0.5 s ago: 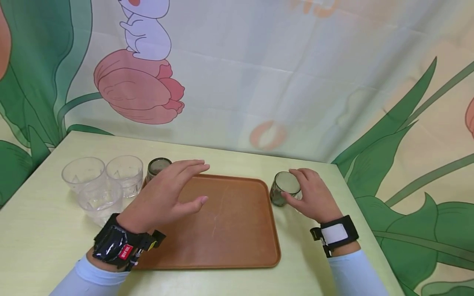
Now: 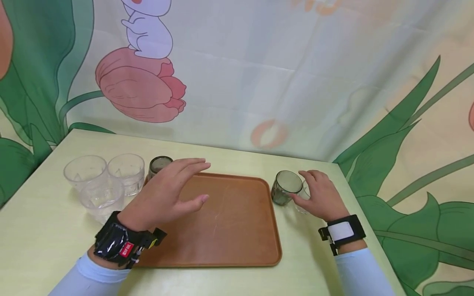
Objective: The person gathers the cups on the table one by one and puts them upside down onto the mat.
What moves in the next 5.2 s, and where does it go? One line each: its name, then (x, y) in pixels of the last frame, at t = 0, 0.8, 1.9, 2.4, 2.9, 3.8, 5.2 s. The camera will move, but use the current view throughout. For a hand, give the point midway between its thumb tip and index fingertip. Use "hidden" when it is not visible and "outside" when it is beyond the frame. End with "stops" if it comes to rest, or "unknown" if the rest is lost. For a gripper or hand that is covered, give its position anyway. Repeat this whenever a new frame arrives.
clear faceted cup: (302, 199) (302, 199) (303, 199) (306, 200) (311, 197) (315, 193) (296, 189)
right hand: (284, 180) (289, 181) (288, 182) (292, 184) (296, 182) (299, 178) (282, 176)

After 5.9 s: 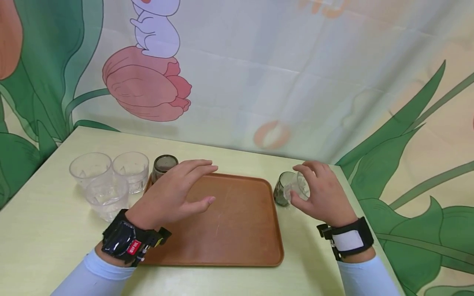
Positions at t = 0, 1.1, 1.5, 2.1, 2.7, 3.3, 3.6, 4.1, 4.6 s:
clear faceted cup: (297, 188) (286, 188) (281, 189) (272, 193) (263, 194) (258, 195) (256, 197) (254, 197) (249, 198)
left hand: (212, 179) (213, 180) (213, 180) (215, 182) (216, 183) (217, 185) (219, 187) (222, 190) (223, 191)
right hand: (282, 176) (273, 176) (269, 176) (260, 181) (252, 182) (247, 183) (246, 184) (244, 184) (240, 185)

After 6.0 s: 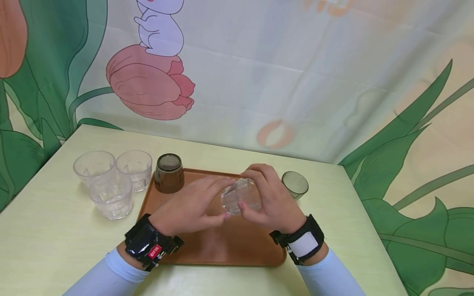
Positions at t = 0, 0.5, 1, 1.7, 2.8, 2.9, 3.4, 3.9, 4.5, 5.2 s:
clear faceted cup: (241, 197) (238, 195) (236, 194) (235, 193) (237, 192) (236, 192) (237, 191) (236, 189) (234, 190) (232, 186)
left hand: (228, 192) (228, 190) (227, 189) (224, 188) (223, 186) (223, 186) (223, 185) (223, 186) (222, 187) (219, 185)
right hand: (236, 183) (234, 182) (233, 182) (231, 184) (235, 188) (236, 188) (238, 186) (237, 186) (239, 185) (255, 188)

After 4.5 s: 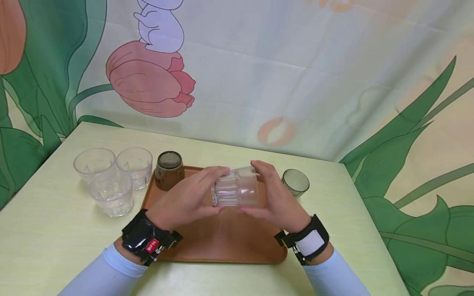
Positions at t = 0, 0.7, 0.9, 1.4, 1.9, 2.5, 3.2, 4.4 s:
clear faceted cup: (235, 187) (232, 184) (232, 184) (232, 184) (232, 183) (231, 183) (230, 183) (216, 174)
left hand: (223, 185) (220, 183) (220, 182) (219, 182) (219, 182) (219, 182) (217, 181) (207, 171)
right hand: (240, 183) (256, 186) (261, 191) (264, 197) stops

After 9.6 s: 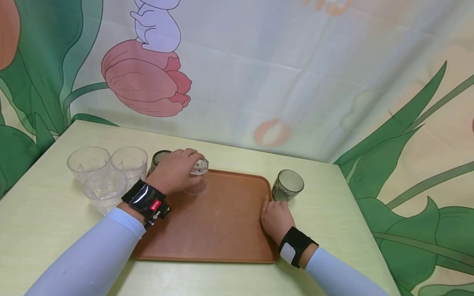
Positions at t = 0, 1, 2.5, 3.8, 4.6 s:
left hand: (202, 166) (205, 166) (210, 165) (212, 167) (214, 170)

